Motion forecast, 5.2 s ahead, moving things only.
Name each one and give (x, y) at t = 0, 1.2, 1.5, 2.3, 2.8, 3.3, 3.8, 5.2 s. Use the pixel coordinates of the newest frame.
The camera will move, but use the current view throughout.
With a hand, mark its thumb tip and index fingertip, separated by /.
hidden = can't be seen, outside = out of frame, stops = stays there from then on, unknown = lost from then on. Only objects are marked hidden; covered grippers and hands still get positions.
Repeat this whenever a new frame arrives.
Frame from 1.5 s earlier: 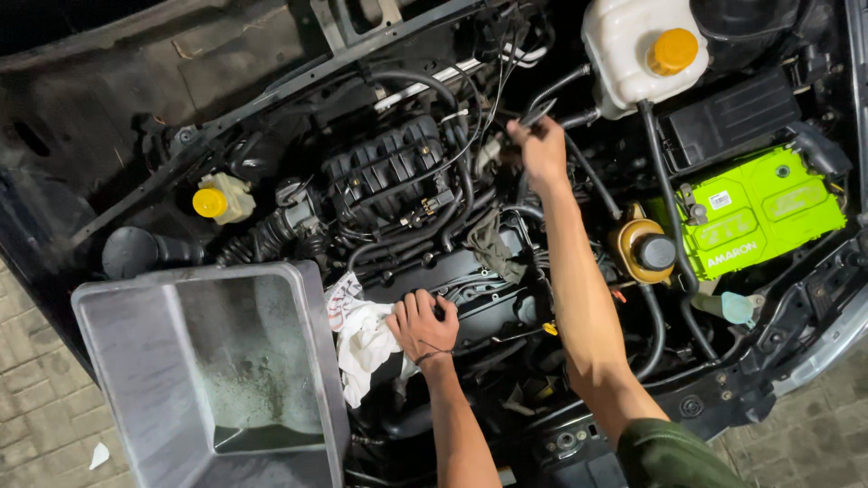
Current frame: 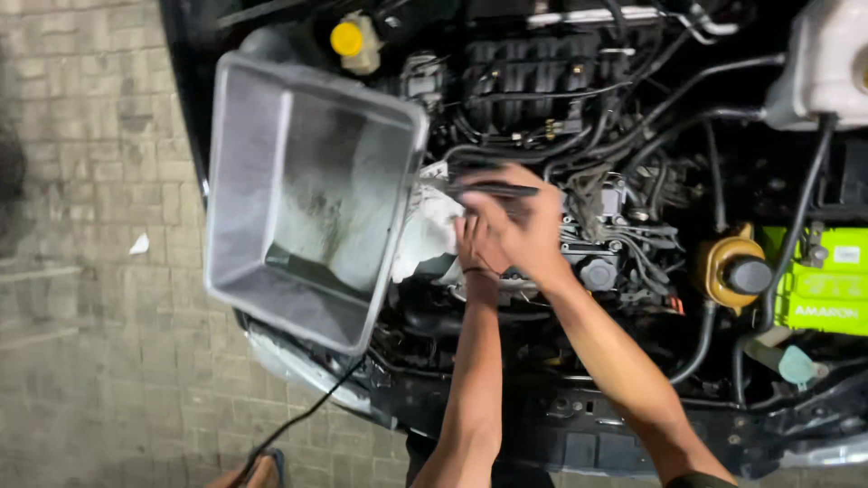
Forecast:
black-handled paintbrush: (475, 188) (281, 215) stops
dirty dark grey rag: (586, 201) (645, 98) (633, 108) (639, 108) (631, 106) (622, 108) hidden (619, 120)
right hand: (457, 193)/(459, 185) (625, 121)/(623, 101) (613, 119)/(619, 109) (605, 136)/(610, 104) (605, 136)/(599, 107) (626, 85)/(609, 116) (625, 103)/(611, 135) (613, 121)/(605, 124)

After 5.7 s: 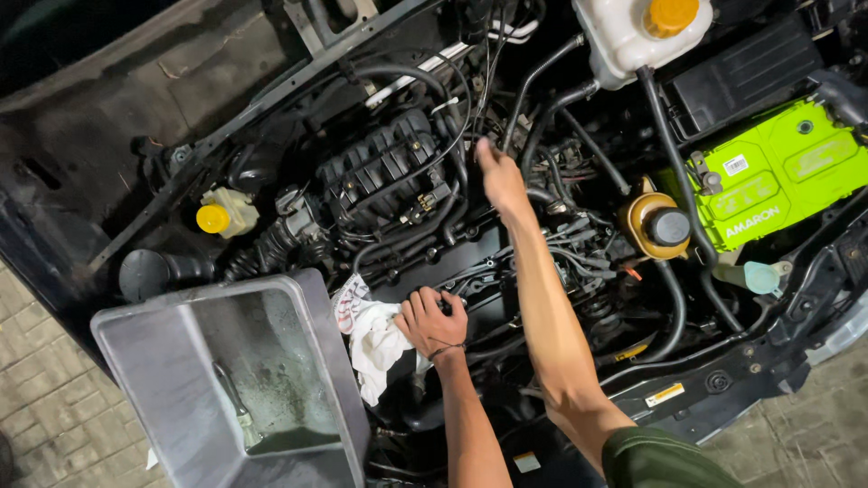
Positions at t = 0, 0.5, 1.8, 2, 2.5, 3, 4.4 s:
dirty dark grey rag: (481, 146) hidden (485, 150) (485, 145) (485, 137) (492, 150) (495, 166)
right hand: (475, 138)/(481, 151) (490, 112)/(467, 135) (477, 182)/(474, 158) (473, 169)/(470, 153) (472, 153)/(476, 158) (506, 156)/(507, 158) (500, 115)/(479, 143)

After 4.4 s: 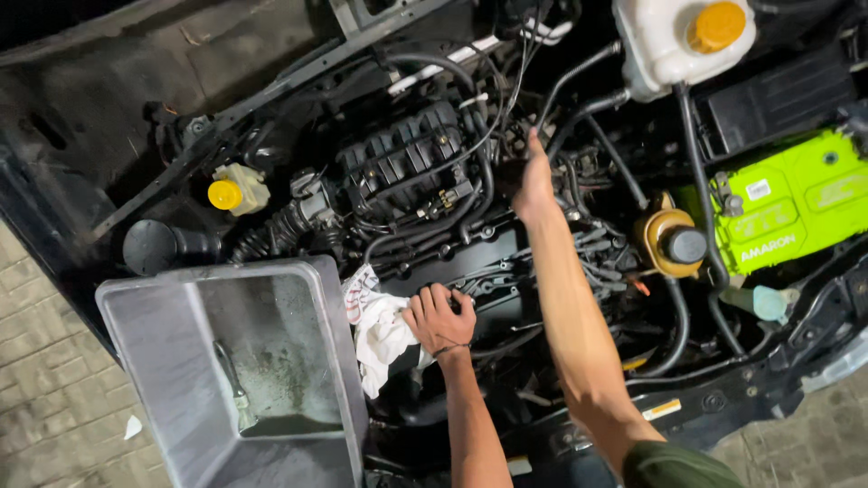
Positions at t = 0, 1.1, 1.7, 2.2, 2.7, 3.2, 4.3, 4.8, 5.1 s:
dirty dark grey rag: (519, 169) (509, 189) (509, 168) (511, 173) (517, 164) (506, 164) (510, 155) (516, 141) (505, 151)
right hand: (532, 118)/(505, 144) (517, 168)/(515, 164) (488, 172)/(509, 163) (496, 182)/(503, 173) (519, 163)/(527, 150) (497, 175)/(509, 149) (501, 172)/(502, 156) (495, 181)/(502, 142) (498, 173)/(503, 165)

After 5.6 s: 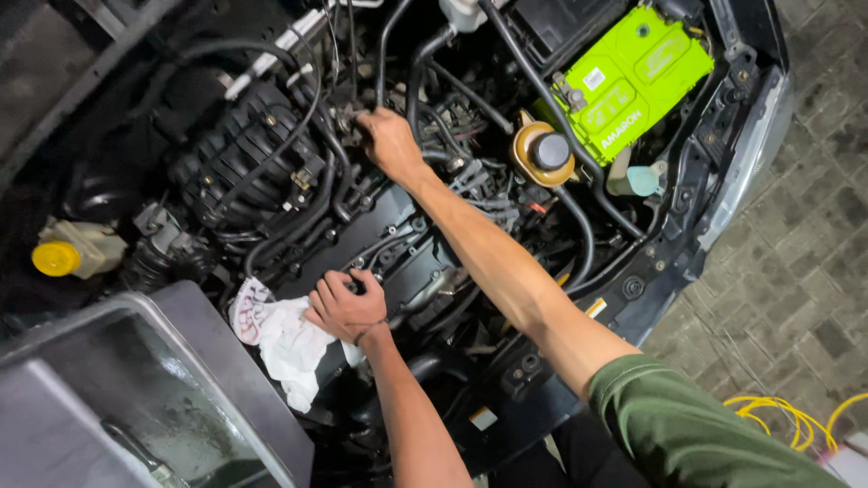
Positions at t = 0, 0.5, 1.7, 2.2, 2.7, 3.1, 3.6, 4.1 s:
dirty dark grey rag: (355, 123) (341, 116) hidden hidden hidden (378, 97) (354, 117) (356, 127)
right hand: (367, 143)/(362, 133) (344, 148)/(333, 101) (360, 146)/(342, 118) unknown

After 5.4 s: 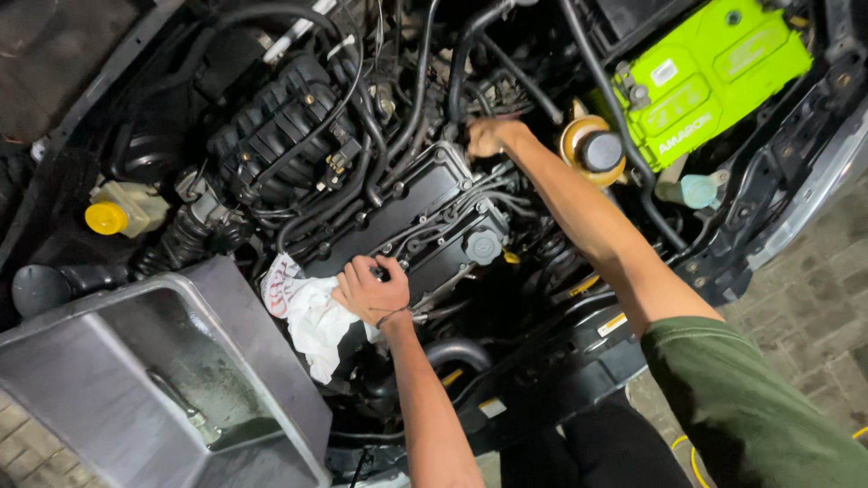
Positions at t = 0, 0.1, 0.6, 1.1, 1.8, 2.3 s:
right hand: (466, 153)/(470, 146) (470, 155)/(474, 147) (477, 86)/(471, 76) (460, 135)/(455, 131) (437, 130)/(440, 119) (431, 138)/(427, 135)

